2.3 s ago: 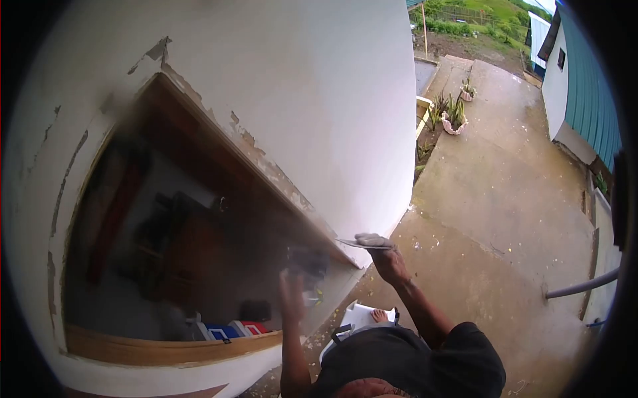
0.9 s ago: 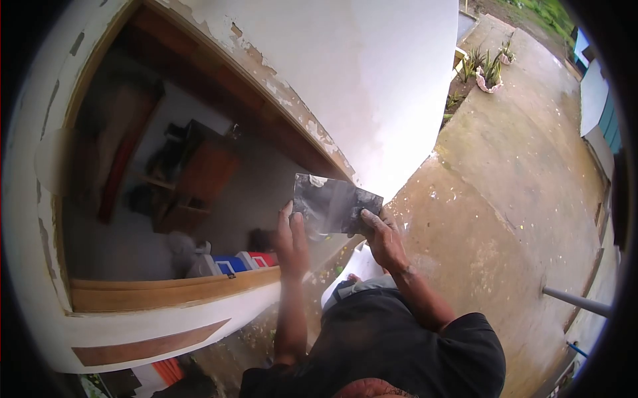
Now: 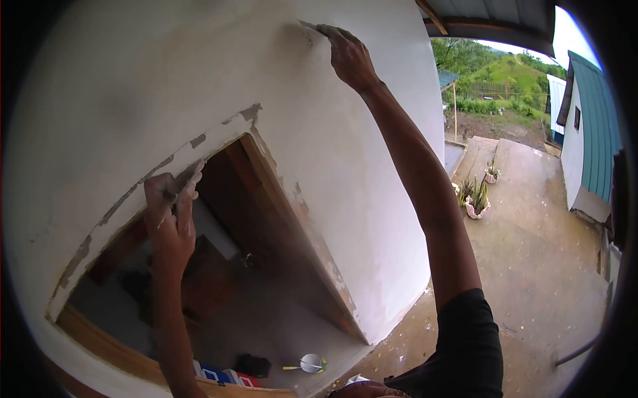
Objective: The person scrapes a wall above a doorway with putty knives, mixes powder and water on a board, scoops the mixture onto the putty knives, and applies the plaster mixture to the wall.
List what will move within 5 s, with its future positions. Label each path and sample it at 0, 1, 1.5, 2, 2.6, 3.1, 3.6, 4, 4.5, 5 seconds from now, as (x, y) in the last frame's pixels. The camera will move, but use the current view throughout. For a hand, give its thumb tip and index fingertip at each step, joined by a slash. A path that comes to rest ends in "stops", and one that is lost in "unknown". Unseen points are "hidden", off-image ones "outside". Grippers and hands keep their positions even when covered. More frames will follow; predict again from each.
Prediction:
metal putty knife: (185, 179) (199, 155) (202, 153) (207, 154) (213, 159) (211, 156) (212, 155) stops
metal putty knife: (315, 28) (308, 31) (305, 54) (297, 26) (310, 52) (321, 76) (335, 42) (311, 113) (307, 106) (310, 113)
left hand: (188, 185)/(180, 179) (185, 151)/(179, 136) (191, 149)/(183, 131) (201, 153)/(184, 130) (184, 151)/(189, 133) (188, 149)/(193, 130) (182, 150)/(191, 131) (181, 153)/(191, 132) (181, 151)/(190, 130) (184, 150)/(195, 129)
right hand: (335, 39)/(322, 25) (337, 45)/(312, 30) (328, 65)/(305, 51) (314, 37)/(292, 21) (323, 7)/outside (348, 89)/(323, 68) (349, 60)/(338, 41) (337, 121)/(316, 103) (331, 118)/(305, 101) (331, 122)/(306, 111)

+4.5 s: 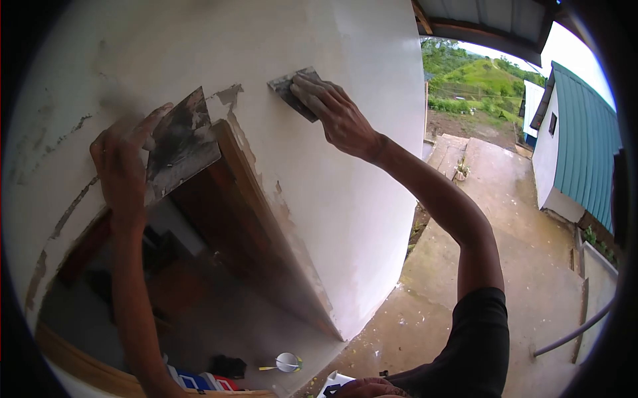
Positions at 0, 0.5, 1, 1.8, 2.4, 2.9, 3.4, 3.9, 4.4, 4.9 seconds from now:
metal putty knife: (183, 144) (183, 143) (184, 155) (179, 160) (177, 162) (174, 156) (181, 149) (184, 145) (184, 158) (178, 157)
metal putty knife: (297, 92) (300, 100) (299, 89) (317, 85) (320, 35) (351, 90) (355, 74) (327, 100) (309, 53) (346, 48)
left hand: (142, 142)/(153, 113) (145, 140)/(160, 111) (143, 144)/(152, 119) (145, 146)/(143, 136) (143, 148)/(141, 136) (152, 147)/(144, 130) (150, 151)/(144, 129) (150, 149)/(145, 127) (140, 146)/(147, 134) (138, 149)/(145, 132)
right hand: (323, 107)/(297, 85) (323, 111)/(296, 97) (319, 97)/(296, 80) (338, 100)/(319, 78) (342, 52)/(327, 30) (367, 108)/(356, 82) (361, 95)/(358, 71) (352, 118)/(324, 94) (334, 71)/(312, 47) (368, 67)/(351, 43)

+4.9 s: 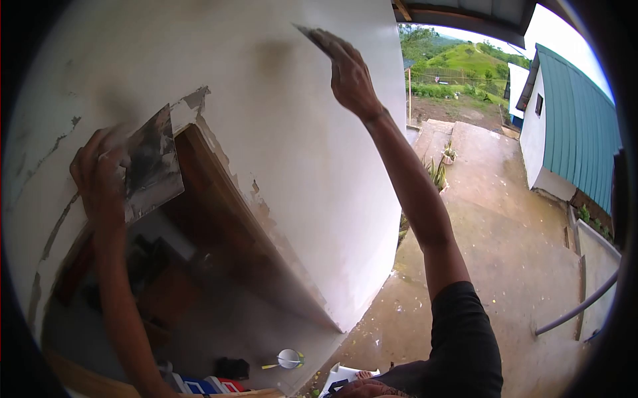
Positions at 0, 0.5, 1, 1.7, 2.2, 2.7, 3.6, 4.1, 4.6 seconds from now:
metal putty knife: (152, 166) (150, 162) (155, 162) (155, 167) (294, 382) (289, 345) (318, 340) (325, 324) (333, 324)
metal putty knife: (314, 39) (322, 130) (322, 154) (322, 186) (459, 366) (360, 320) (370, 302) (362, 318) (403, 302)
left hand: (113, 162)/(118, 145) (113, 157)/(119, 140) (117, 165)/(119, 143) (126, 164)/(119, 146) (299, 389)/(291, 385) (279, 355)/(273, 344) (301, 350)/(298, 332) (310, 331)/(307, 314) (320, 329)/(319, 314)
right hand: (338, 56)/(318, 33) (344, 141)/(323, 125) outside (340, 195)/(322, 181) (453, 383)/(455, 380) (365, 332)/(355, 324) (373, 307)/(366, 300) (377, 305)/(366, 308) (406, 287)/(405, 299)

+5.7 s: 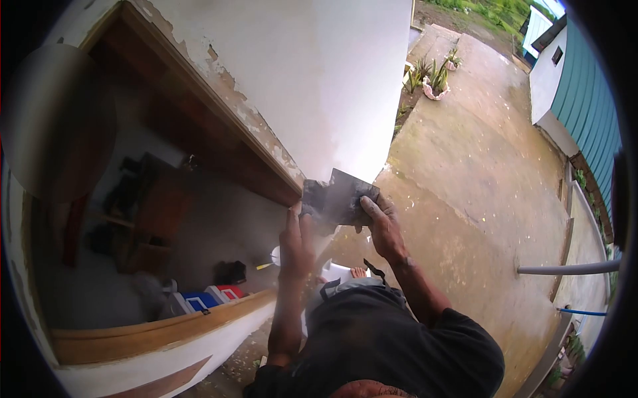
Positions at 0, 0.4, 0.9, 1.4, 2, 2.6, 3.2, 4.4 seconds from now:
metal putty knife: (317, 203) (259, 203) hidden hidden hidden hidden hidden (71, 27)
metal putty knife: (350, 198) (369, 53) outside outside outside outside hidden outside
left hand: (305, 215)/(303, 202) (246, 219)/(238, 199) unknown
right hand: (365, 198)/(356, 194) (390, 60)/(380, 45) outside outside outside outside unknown

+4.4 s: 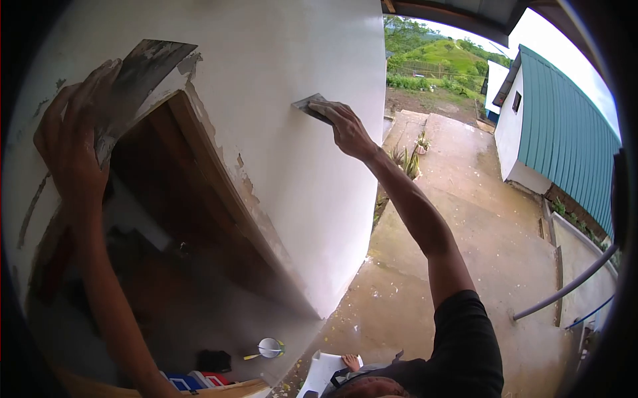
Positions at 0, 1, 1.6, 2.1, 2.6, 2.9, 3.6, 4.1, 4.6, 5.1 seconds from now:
metal putty knife: (140, 90) (289, 390) (270, 382) outside (394, 381) (379, 393) (370, 384) outside outside outside
metal putty knife: (314, 108) (429, 347) (389, 348) (458, 365) (448, 361) (447, 357) (442, 331) (426, 335) (399, 376) outside
left hand: (88, 123)/(98, 80) (293, 397)/outside (273, 388)/(272, 391) outside (391, 383)/(387, 381) (377, 393)/(371, 390) (369, 387)/(367, 385) outside outside outside
right hand: (336, 118)/(313, 105) (431, 350)/(429, 346) (394, 349)/(389, 345) (460, 360)/(458, 361) (457, 353)/(454, 354) (455, 352)/(452, 353) (448, 325)/(446, 327) (432, 332)/(430, 335) (396, 378)/(394, 374) outside

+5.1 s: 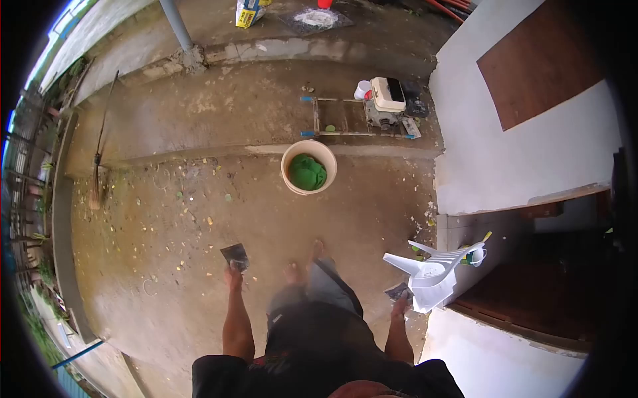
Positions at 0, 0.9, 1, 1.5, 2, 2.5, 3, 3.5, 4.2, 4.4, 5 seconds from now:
metal putty knife: (235, 257) (219, 35) (221, 33) (273, 18) (300, 28) (304, 33) (305, 24) stops
metal putty knife: (399, 293) (319, 24) (318, 12) (358, 100) (356, 14) (335, 18) (337, 14) (333, 11) (326, 10) stops
red plastic water dipper: (325, 3) (325, 3) (325, 3) (325, 3) (325, 3) (325, 3) (318, 2) (311, 2) outside (309, 0) (312, 0)
left hand: (234, 260)/(237, 264) (213, 44)/(213, 50) (215, 39)/(215, 46) (268, 19)/(268, 23) (296, 28)/(293, 32) (298, 32)/(295, 35) outside outside/(307, 1) outside outside outside
right hand: (406, 289)/(406, 289) (327, 23)/(326, 26) (324, 10)/(324, 13) (358, 94)/(362, 104) (357, 10)/(361, 16) (336, 16)/(338, 20) (336, 16)/(337, 14) (334, 11)/(335, 11) (327, 11)/(327, 10) stops

